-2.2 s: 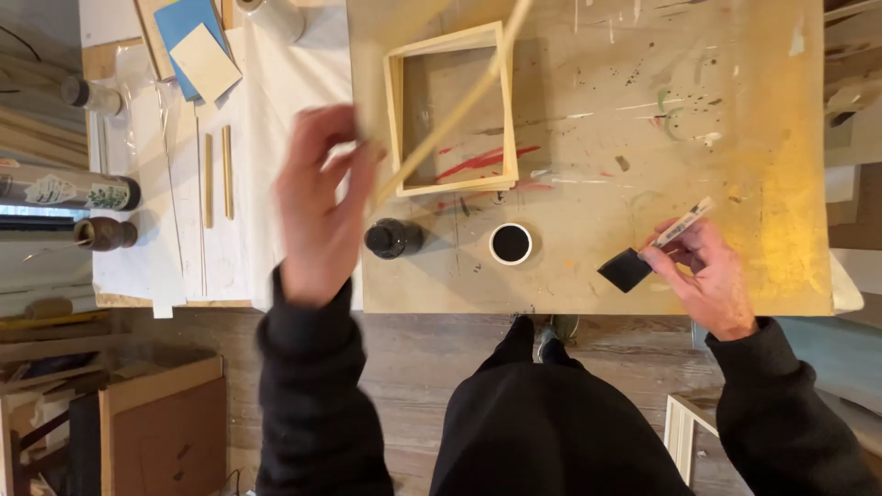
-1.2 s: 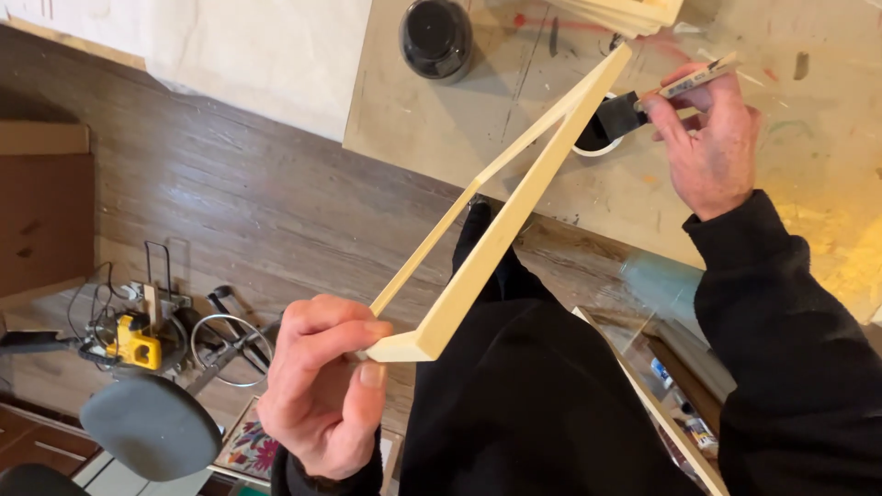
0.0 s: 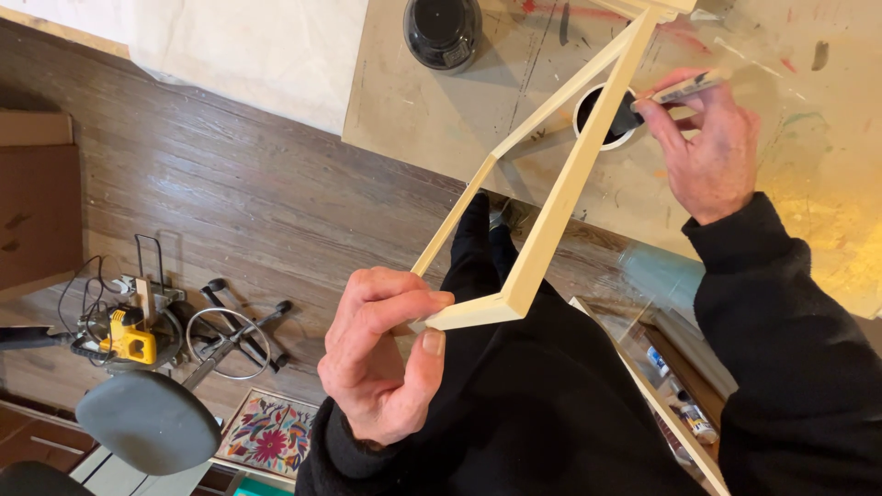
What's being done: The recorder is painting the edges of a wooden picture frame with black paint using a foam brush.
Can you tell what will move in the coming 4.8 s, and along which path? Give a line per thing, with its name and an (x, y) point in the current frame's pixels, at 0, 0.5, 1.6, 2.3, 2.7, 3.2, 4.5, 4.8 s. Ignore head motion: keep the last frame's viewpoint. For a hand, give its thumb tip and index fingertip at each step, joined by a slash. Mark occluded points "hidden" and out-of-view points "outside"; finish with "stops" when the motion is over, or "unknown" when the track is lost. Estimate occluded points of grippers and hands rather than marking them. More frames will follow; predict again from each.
light wooden picture frame: (540, 186) (540, 187) (532, 179) (797, 154) (874, 124) (779, 185) (762, 197) (760, 194)
black foam brush with wooden handle: (659, 99) (683, 94) (693, 116) (820, 224) (843, 255) (745, 231) (682, 197) (676, 195)
left hand: (431, 327)/(431, 296) (433, 331)/(432, 294) (425, 323)/(421, 283) (569, 307)/(577, 283) (699, 205)/(716, 174) (617, 227)/(625, 210) (611, 230)/(634, 212) (609, 232)/(632, 213)
right hand: (645, 105)/(668, 91) (678, 103)/(702, 85) (680, 124)/(705, 102) (845, 222)/(851, 207) (856, 257)/(868, 246) (737, 230)/(748, 218) (668, 200)/(683, 192) (663, 199)/(679, 190)

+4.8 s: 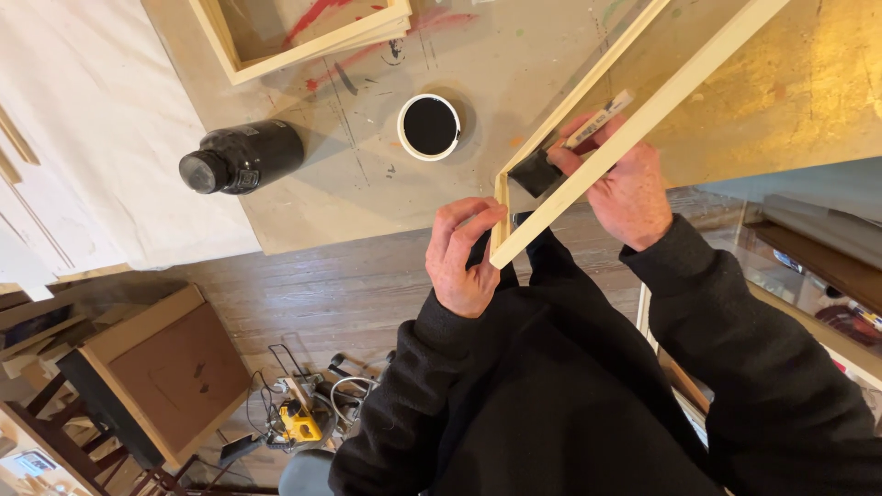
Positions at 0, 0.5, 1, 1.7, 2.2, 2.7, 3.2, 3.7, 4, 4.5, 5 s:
light wooden picture frame: (620, 117) (622, 119) (638, 100) stops
black foam brush with wooden handle: (568, 145) (572, 138) (763, 31) (690, 24) (690, 28) (689, 36) (679, 37) (660, 64) (677, 30) (643, 70) (600, 141)
left hand: (500, 227)/(495, 208) (501, 228)/(496, 209) (504, 230)/(493, 210) (514, 238)/(501, 219) (517, 239)/(504, 220) (516, 240)/(505, 222) (515, 239)/(507, 223) (516, 238)/(506, 221) (514, 238)/(506, 222) stops
right hand: (556, 156)/(568, 137) (562, 147)/(575, 126) (753, 25)/(767, 7) (680, 63)/(677, 42) (681, 65)/(680, 48) (681, 75)/(682, 56) (673, 72)/(674, 61) (654, 96)/(652, 78) (665, 67)/(672, 52) (670, 111)/(656, 89) (615, 172)/(600, 170)

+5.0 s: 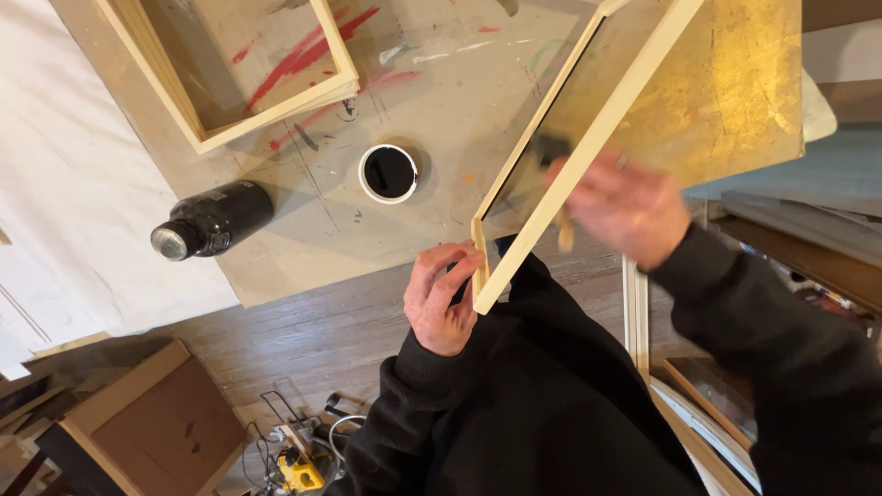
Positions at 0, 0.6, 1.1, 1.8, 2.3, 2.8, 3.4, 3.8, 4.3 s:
light wooden picture frame: (582, 138) (583, 140) (576, 130) (594, 143) (569, 167) (582, 183) (582, 185) (590, 171) (597, 159)
black foam brush with wooden handle: (557, 171) (551, 198) (576, 218) (659, 145) (564, 169) (548, 186) (576, 174) (602, 163) (582, 93)
left hand: (481, 265)/(474, 254) (478, 265)/(474, 252) (481, 258)/(475, 244) (596, 172)/(609, 79) (583, 167)/(583, 88) (611, 171)/(600, 98) (592, 178)/(603, 131) (577, 193)/(611, 126) (586, 195)/(617, 113)
right hand: (574, 198)/(560, 197) (568, 220)/(554, 207) (575, 239)/(571, 224) (654, 154)/(664, 124) (552, 182)/(556, 156) (540, 198)/(542, 164) (548, 196)/(546, 164) (589, 155)/(592, 133) (583, 132)/(578, 111)

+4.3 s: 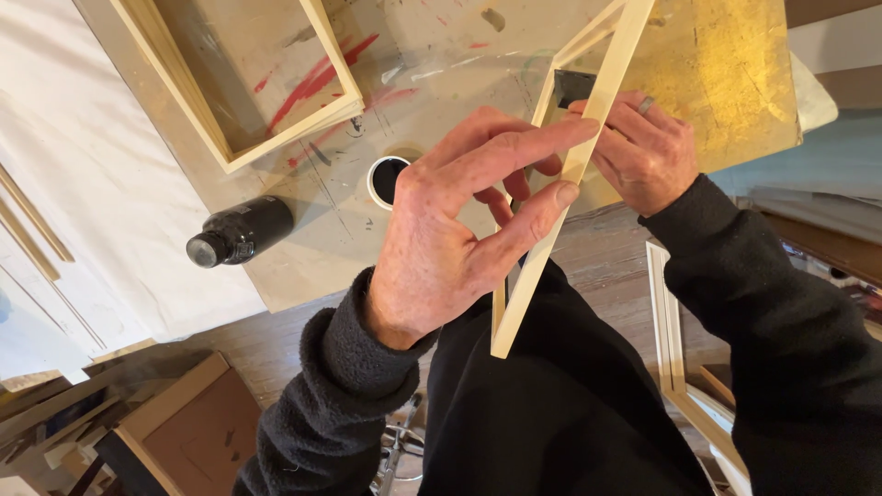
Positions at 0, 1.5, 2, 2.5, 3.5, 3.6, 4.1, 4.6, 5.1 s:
light wooden picture frame: (569, 165) (565, 169) (564, 169) (559, 172) (551, 177) (551, 179) (551, 179) (563, 180) (579, 174)
black foam brush with wooden handle: (577, 102) (572, 106) (569, 102) (560, 114) (533, 202) (557, 162) (560, 155) (637, 117) (833, 23)
left hand: (564, 198)/(582, 124) (562, 194)/(581, 123) (558, 195)/(568, 135) (554, 193)/(569, 122) (554, 194)/(566, 120) (556, 197)/(569, 128) (555, 194)/(571, 128) (565, 196)/(585, 129) (571, 205)/(584, 143)
right hand: (581, 139)/(574, 119) (575, 146)/(571, 123) (573, 143)/(567, 119) (567, 168)/(564, 149) (569, 236)/(547, 221) (570, 195)/(558, 181) (575, 206)/(557, 185) unknown

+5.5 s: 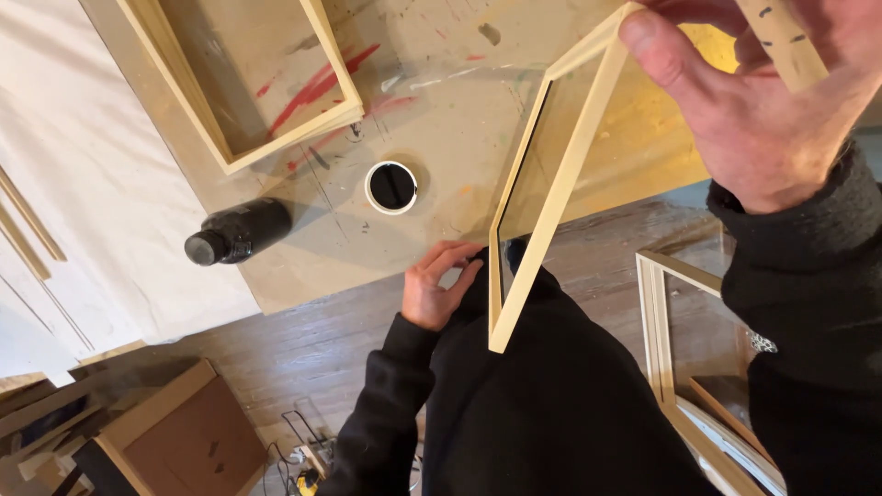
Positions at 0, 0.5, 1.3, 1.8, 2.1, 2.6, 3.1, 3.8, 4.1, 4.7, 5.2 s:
light wooden picture frame: (558, 168) (560, 171) (557, 155) (549, 134) (535, 154) (536, 162) stops
black foam brush with wooden handle: (779, 34) (784, 48) (697, 130) (670, 155) (602, 172) (549, 204) (552, 196) (554, 198) (554, 198) (593, 201) (555, 194)
left hand: (478, 262)/(478, 244) (492, 254)/(494, 241) (479, 311)/(481, 290) (493, 251)/(496, 230) (494, 247)/(499, 226) (500, 254)/(506, 236) (504, 259)/(509, 239) stops
right hand: (686, 37)/(705, 5) (684, 53)/(702, 6) (857, 4)/(829, 27) (677, 147)/(661, 155) (607, 162)/(607, 170) (540, 212)/(550, 201) (542, 205)/(550, 189) (545, 211)/(560, 202) (546, 215)/(556, 198) (573, 206)/(579, 195) (536, 213)/(553, 204)

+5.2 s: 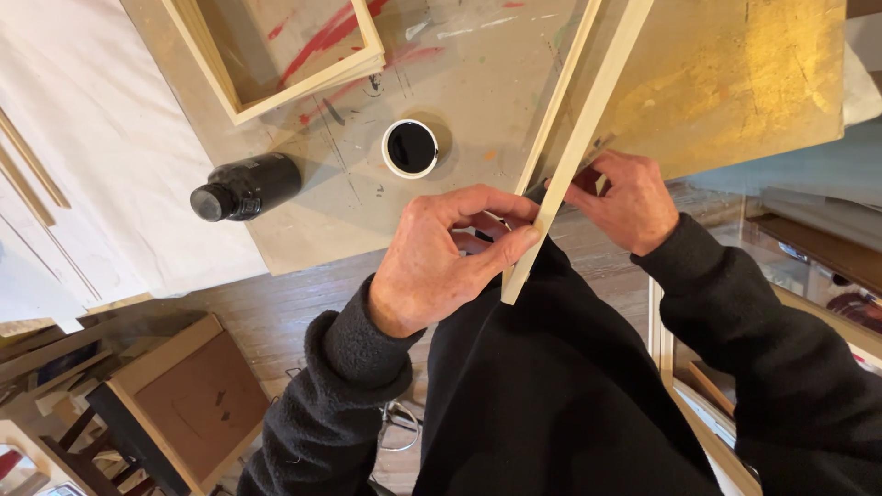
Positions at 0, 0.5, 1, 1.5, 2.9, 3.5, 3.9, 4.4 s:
light wooden picture frame: (573, 131) (573, 130) (568, 130) (574, 129) (573, 117) (580, 110) (574, 108) (573, 108)
black foam brush with wooden handle: (576, 169) (572, 179) (574, 175) (573, 178) (614, 96) (639, 97) (607, 60) (598, 61)
right hand: (555, 190)/(573, 181) (556, 196)/(568, 183) (555, 199)/(570, 188) (558, 193)/(575, 185) (595, 110)/(613, 107) (621, 95)/(633, 83) (606, 83)/(606, 67) (592, 83)/(593, 62)

